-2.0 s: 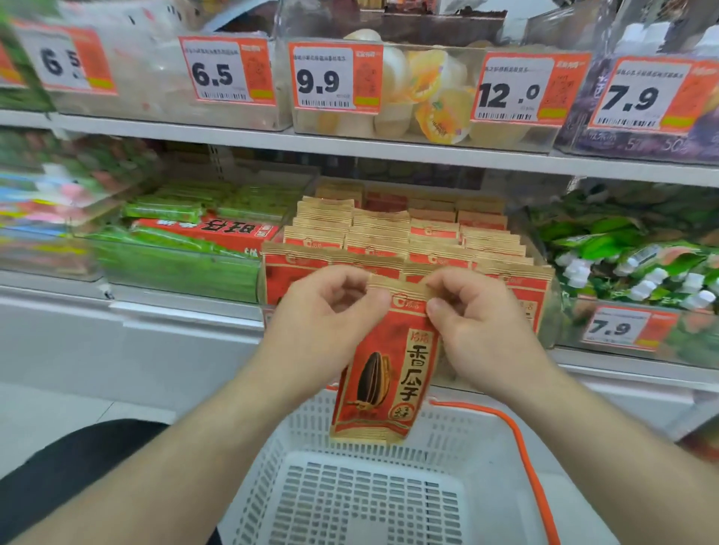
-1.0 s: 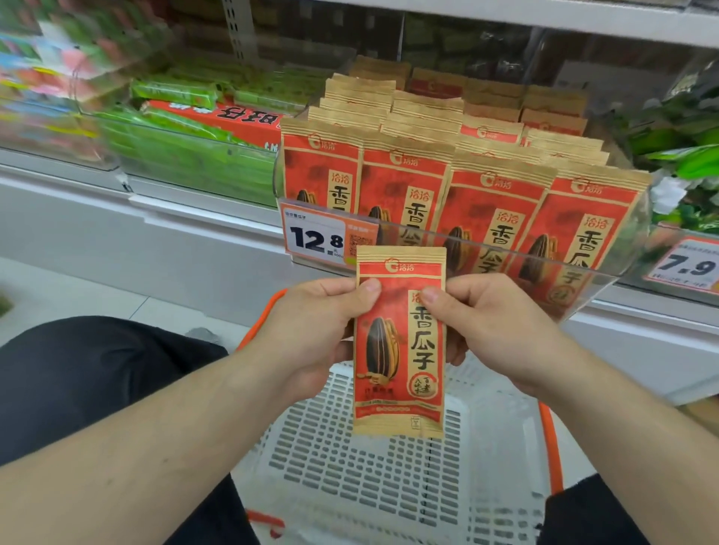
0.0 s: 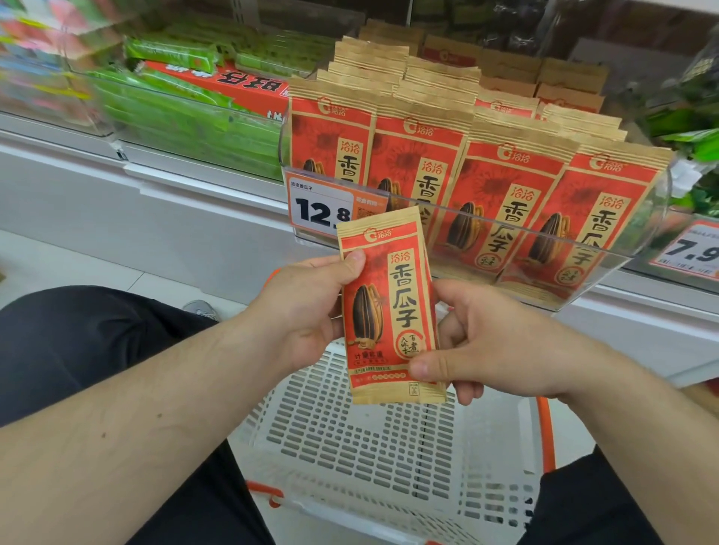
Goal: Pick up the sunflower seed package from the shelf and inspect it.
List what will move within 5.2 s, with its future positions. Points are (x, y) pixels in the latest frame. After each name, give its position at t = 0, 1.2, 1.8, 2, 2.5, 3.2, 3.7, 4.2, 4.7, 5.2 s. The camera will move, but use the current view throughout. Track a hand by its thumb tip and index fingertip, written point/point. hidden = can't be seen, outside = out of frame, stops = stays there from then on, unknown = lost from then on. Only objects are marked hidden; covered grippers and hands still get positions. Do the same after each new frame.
red and tan sunflower seed packet: (390, 307) (402, 363) (399, 346) (395, 340) (396, 337) (395, 332) (402, 333) (395, 345) (386, 366) (387, 362)
left hand: (367, 255)/(377, 267) (414, 297)/(422, 297) (398, 280)/(401, 294) (392, 277)/(395, 293) (389, 278)/(391, 300) (395, 273)/(414, 281) (383, 268)/(382, 285) (380, 284)/(384, 296) (372, 292)/(388, 305) (358, 295)/(371, 298)
right hand: (405, 371)/(393, 313) (418, 289)/(415, 323) (408, 332)/(396, 306) (402, 347)/(376, 300) (409, 393)/(365, 294) (388, 378)/(398, 260) (373, 342)/(411, 262) (425, 279)/(433, 315) (409, 299)/(403, 322) (397, 314)/(398, 357)

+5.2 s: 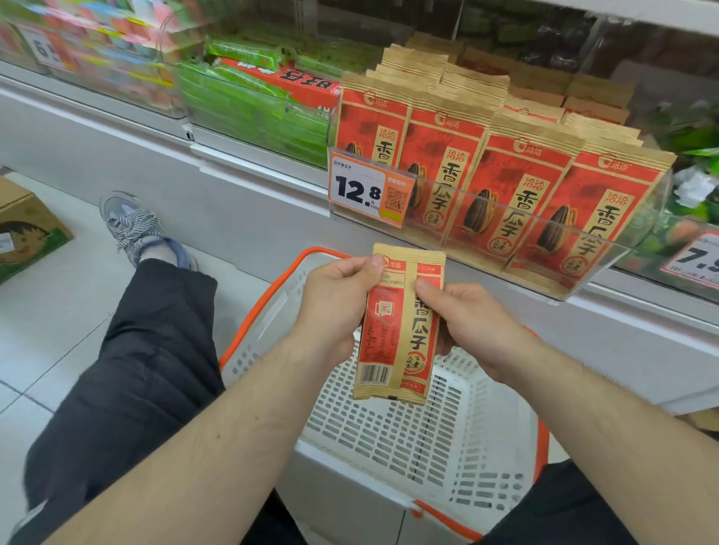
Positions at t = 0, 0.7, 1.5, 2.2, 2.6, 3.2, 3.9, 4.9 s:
red and tan sunflower seed packet: (399, 324) (407, 325) (410, 313) (425, 340) (432, 341) (422, 336) (419, 326) (423, 320)
left hand: (380, 262)/(390, 267) (387, 260)/(395, 268) (388, 262)/(412, 273) (447, 302)/(454, 286) (441, 292)/(434, 300) (417, 284)/(426, 288) (401, 277)/(417, 275) (439, 340)/(408, 318)
right hand: (412, 283)/(409, 322) (419, 323)/(418, 345) (420, 371)/(395, 308) (441, 283)/(447, 311) (446, 284)/(447, 311) (429, 347)/(423, 316) (437, 383)/(391, 297) (440, 299)/(430, 320)

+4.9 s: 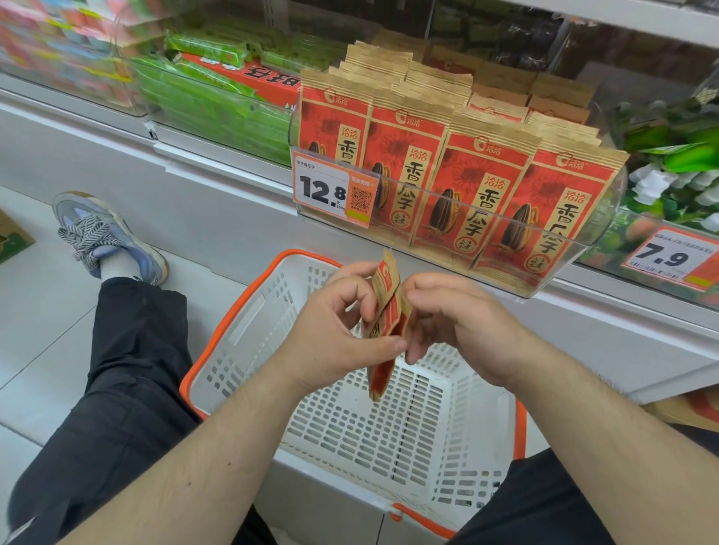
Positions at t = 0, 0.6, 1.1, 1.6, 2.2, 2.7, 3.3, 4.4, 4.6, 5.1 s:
red and tan sunflower seed packet: (386, 323) (397, 321) (344, 297) (340, 305) (344, 312) (390, 272) (470, 124) (457, 54) (457, 60) (441, 74)
left hand: (402, 343)/(370, 321) (413, 358)/(380, 333) (323, 258)/(336, 266) (302, 266)/(349, 268) (315, 262)/(352, 264) (351, 237)/(376, 231) (480, 42)/(487, 55) (450, 104)/(439, 99) stops
right hand: (402, 301)/(394, 322) (403, 265)/(390, 314) (379, 345)/(388, 328) (375, 355)/(378, 323) (382, 343)/(396, 306) (391, 279)/(399, 265) (515, 100)/(496, 117) (474, 55)/(474, 81) (476, 55)/(477, 77) (464, 54)/(454, 65)

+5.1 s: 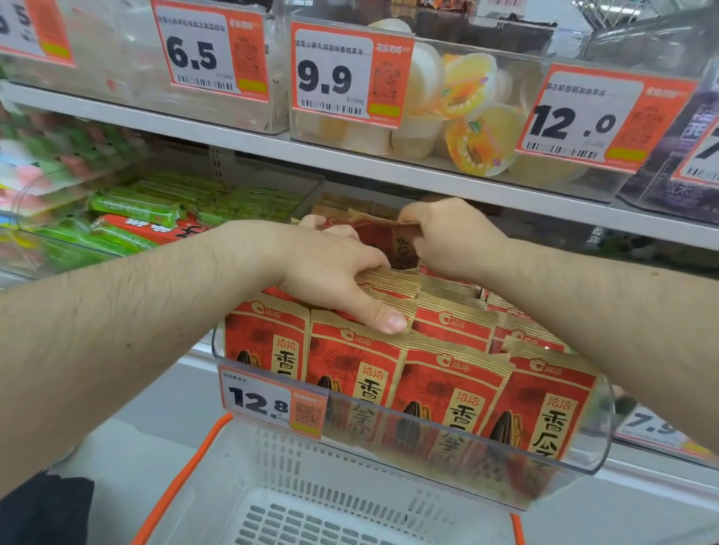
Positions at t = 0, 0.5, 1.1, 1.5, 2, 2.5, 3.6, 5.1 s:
red and tan sunflower seed packet: hidden hidden hidden (383, 256) (500, 153) (450, 413) outside outside
left hand: (406, 322)/(391, 277) (408, 332)/(391, 276) (412, 325)/(389, 276) (381, 393)/(387, 279) (377, 376)/(391, 269) (371, 362)/(385, 269) (377, 444)/(397, 450) (321, 456)/(328, 457)
right hand: (409, 226)/(400, 232) (403, 240)/(420, 246) (396, 226)/(408, 244) (397, 263)/(413, 270) (598, 155)/(576, 159) (535, 303)/(535, 341) (429, 440)/(436, 460) outside

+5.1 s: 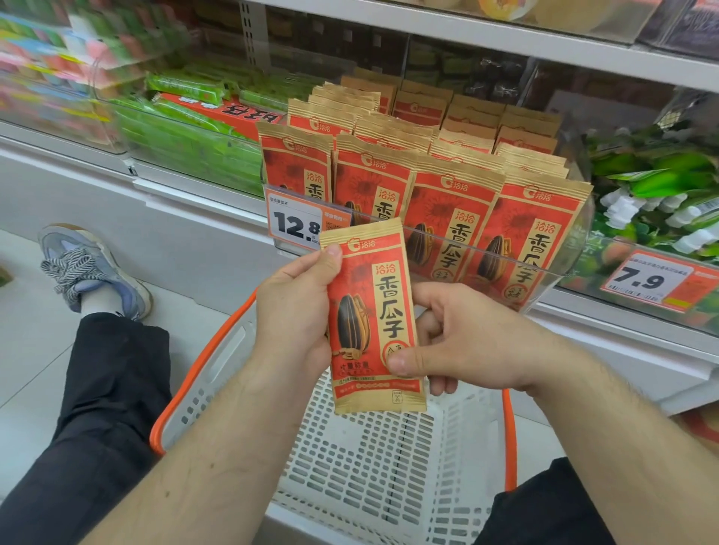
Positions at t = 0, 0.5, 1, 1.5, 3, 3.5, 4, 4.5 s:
red and tan sunflower seed packet: (373, 317) (386, 326) (398, 344) (385, 329) (394, 328) (384, 323) (378, 310) (384, 341)
left hand: (344, 246)/(350, 250) (382, 259)/(401, 266) (401, 269)/(427, 344) (372, 259)/(404, 296) (352, 258)/(402, 281) (335, 258)/(386, 283) (334, 253)/(377, 271) (378, 255)/(419, 308)
right hand: (386, 366)/(378, 320) (395, 285)/(394, 320) (411, 279)/(407, 311) (396, 350)/(373, 295) (420, 261)/(414, 313) (394, 324)/(387, 339) (387, 368)/(374, 309) (391, 285)/(399, 330)

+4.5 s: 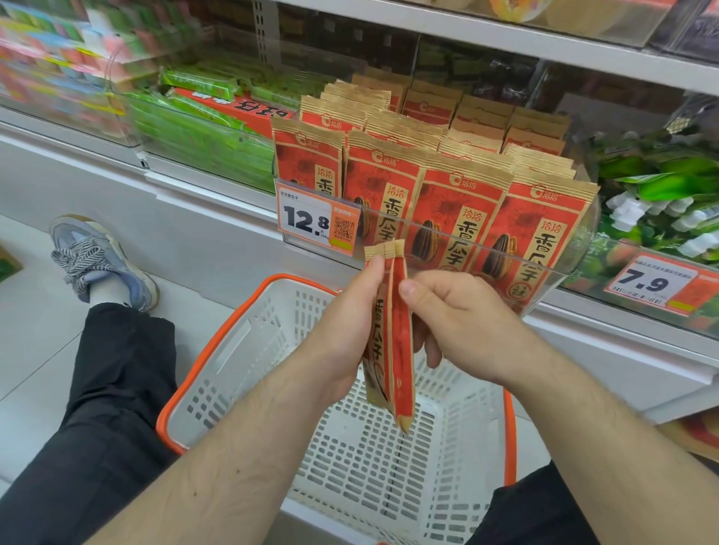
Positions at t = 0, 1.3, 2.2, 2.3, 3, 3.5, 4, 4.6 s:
red and tan sunflower seed packet: (390, 334) (393, 325) (401, 331) (401, 330) (351, 297) (355, 303) (378, 341) (462, 125)
left hand: (386, 250)/(425, 302) (401, 260)/(410, 286) (427, 359)/(423, 277) (425, 357)/(423, 273) (365, 281)/(377, 296) (334, 273)/(385, 292) (376, 316)/(418, 319) (406, 96)/(415, 113)
right hand: (398, 279)/(404, 324) (393, 361)/(369, 281) (407, 274)/(407, 299) (406, 273)/(406, 298) (367, 320)/(393, 316) (406, 334)/(391, 305) (382, 311)/(383, 319) (512, 111)/(501, 119)

